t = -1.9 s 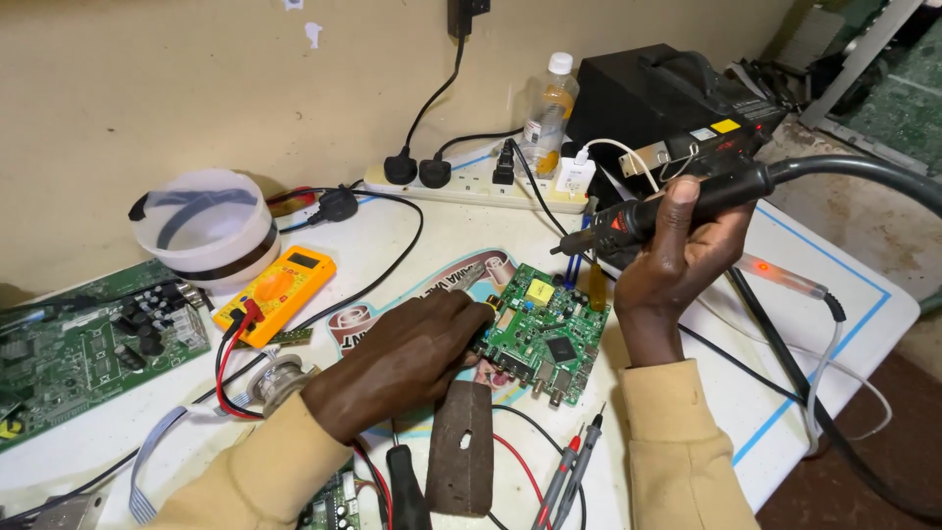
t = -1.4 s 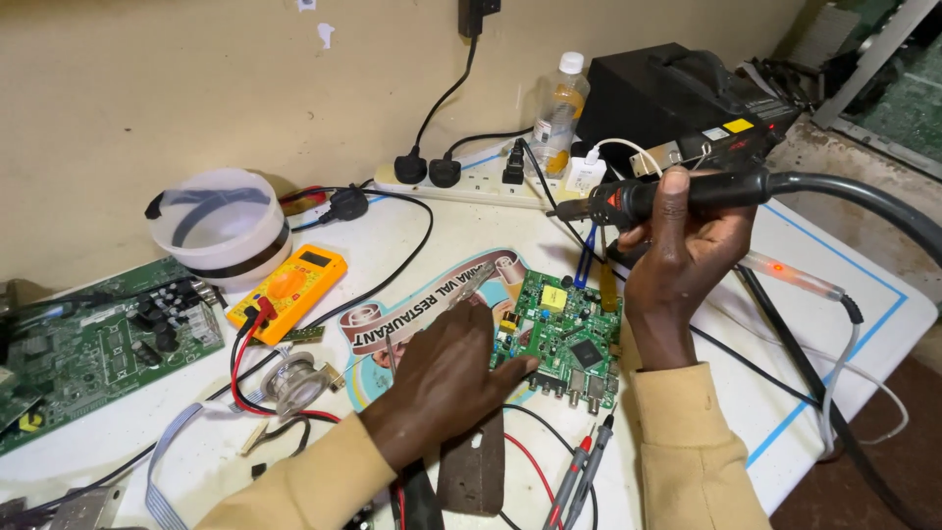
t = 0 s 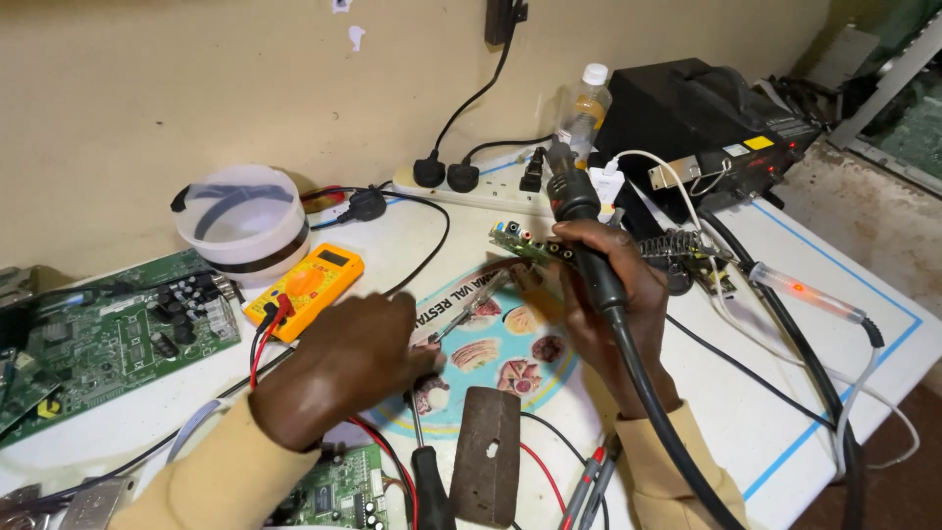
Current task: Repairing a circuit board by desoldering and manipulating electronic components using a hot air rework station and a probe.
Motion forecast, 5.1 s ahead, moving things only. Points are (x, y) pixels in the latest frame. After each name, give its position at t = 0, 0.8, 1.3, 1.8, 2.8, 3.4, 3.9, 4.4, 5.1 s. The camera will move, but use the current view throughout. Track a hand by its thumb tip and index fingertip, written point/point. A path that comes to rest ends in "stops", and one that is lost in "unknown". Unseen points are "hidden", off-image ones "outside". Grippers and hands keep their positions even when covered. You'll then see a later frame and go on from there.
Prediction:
black hot air gun: (586, 243) (629, 225) (623, 229) (650, 220) (654, 265) (704, 241) (707, 273) (615, 221) (647, 249)
small green circuit board with yellow transformer: (537, 247) (572, 245) (570, 251) (591, 245) (525, 345) (558, 361) (550, 352) stops
metal tweezers: (474, 305) (474, 305) (474, 305) (531, 272) (431, 245) (498, 333) (421, 277) (430, 291) (501, 326)
screwdriver with black and red handle: (428, 478) (521, 356) (498, 329) (457, 301) stops
left hand: (440, 361)/(401, 336) (520, 372)/(519, 347) (494, 339)/(495, 335) (511, 296)/(517, 285) (475, 292)/(459, 283) (512, 347)/(490, 361) (452, 266)/(491, 296) (484, 291)/(488, 292) (523, 333)/(526, 316)
right hand: (563, 260)/(560, 231) (589, 251)/(608, 215) (581, 252)/(606, 214) (605, 244)/(639, 207) (623, 272)/(645, 224) (756, 226)/(697, 222) (726, 227)/(697, 259) (586, 175)/(592, 216) (637, 204)/(632, 236)

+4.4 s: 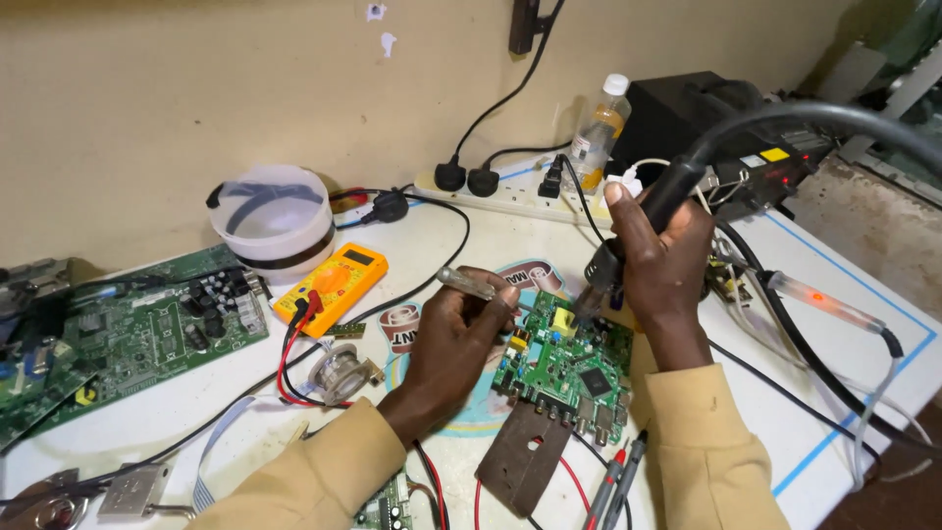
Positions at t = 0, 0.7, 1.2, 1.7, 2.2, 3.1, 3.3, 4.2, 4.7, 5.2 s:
black hot air gun: (640, 228) (669, 256) (663, 258) (622, 248) (686, 323) (677, 322) (673, 324) (678, 325) (680, 329) (723, 352)
metal tweezers: (474, 287) (518, 322) (521, 329) (569, 304) (675, 416) hidden hidden hidden hidden (693, 446)
left hand: (511, 293)/(513, 294) (550, 334)/(553, 317) (552, 339)/(555, 327) (591, 302)/(609, 245) (690, 329)/(675, 313) (700, 295)/(702, 314) (704, 296)/(702, 315) (699, 297)/(698, 331) (708, 303)/(711, 323) (716, 332)/(694, 344)
right hand: (614, 184)/(617, 223) (660, 212)/(654, 243) (643, 222)/(647, 253) (599, 236)/(622, 258) (839, 149)/(868, 122) (802, 184)/(807, 191) (789, 200)/(796, 202) (802, 189)/(798, 205) (818, 207)/(799, 206) (854, 203)/(858, 176)

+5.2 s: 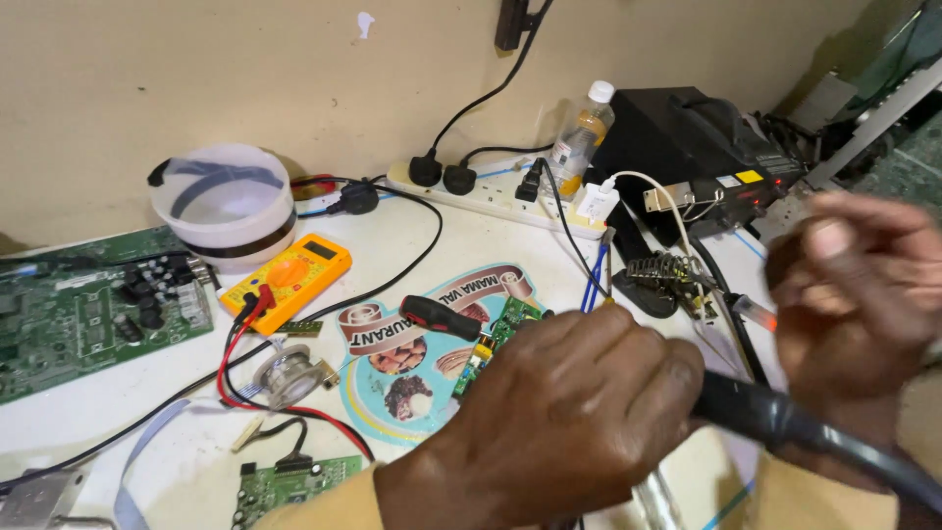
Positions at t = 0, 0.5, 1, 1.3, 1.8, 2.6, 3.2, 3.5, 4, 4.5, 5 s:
black hot air gun: (692, 393) (635, 300) (701, 245) (692, 260) (669, 269) (673, 273) (649, 276) (642, 278) (635, 278) stops
metal tweezers: (653, 498) (587, 385) (467, 296) (468, 303) (455, 304) (465, 318) (486, 343) (495, 352) stops
left hand: (685, 370)/(662, 381) (661, 334)/(619, 288) (501, 306)/(509, 300) (489, 308)/(489, 301) (479, 307)/(475, 303) (498, 330)/(488, 322) (517, 358)/(511, 344) (522, 365)/(519, 349) stops
right hand: (826, 234)/(831, 206) (630, 331)/(632, 341) (726, 203)/(709, 220) (684, 222)/(665, 243) (658, 245)/(646, 267) (663, 244)/(649, 263) (635, 251)/(627, 271) (626, 253)/(620, 274) (619, 256)/(620, 279) (623, 259)/(621, 275) (617, 261)/(613, 277)

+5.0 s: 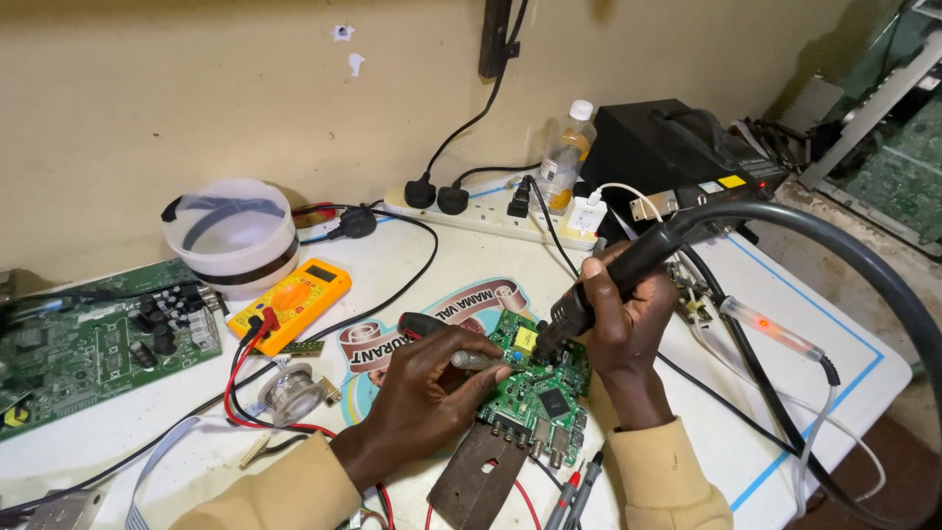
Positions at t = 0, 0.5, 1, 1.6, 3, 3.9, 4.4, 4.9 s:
metal tweezers: (480, 361) (478, 361) (483, 362) (483, 363) (479, 357) (455, 337) stops
left hand: (506, 374)/(504, 357) (505, 374)/(503, 358) (508, 372)/(506, 357) (510, 375)/(506, 357) (505, 368)/(504, 350) (484, 342)/(475, 336) stops
right hand: (594, 265)/(593, 281) (596, 266)/(595, 283) (591, 267)/(595, 284) (587, 270)/(591, 285) (574, 277)/(576, 289) (574, 274)/(578, 285) (582, 271)/(584, 284) (575, 276)/(577, 289)

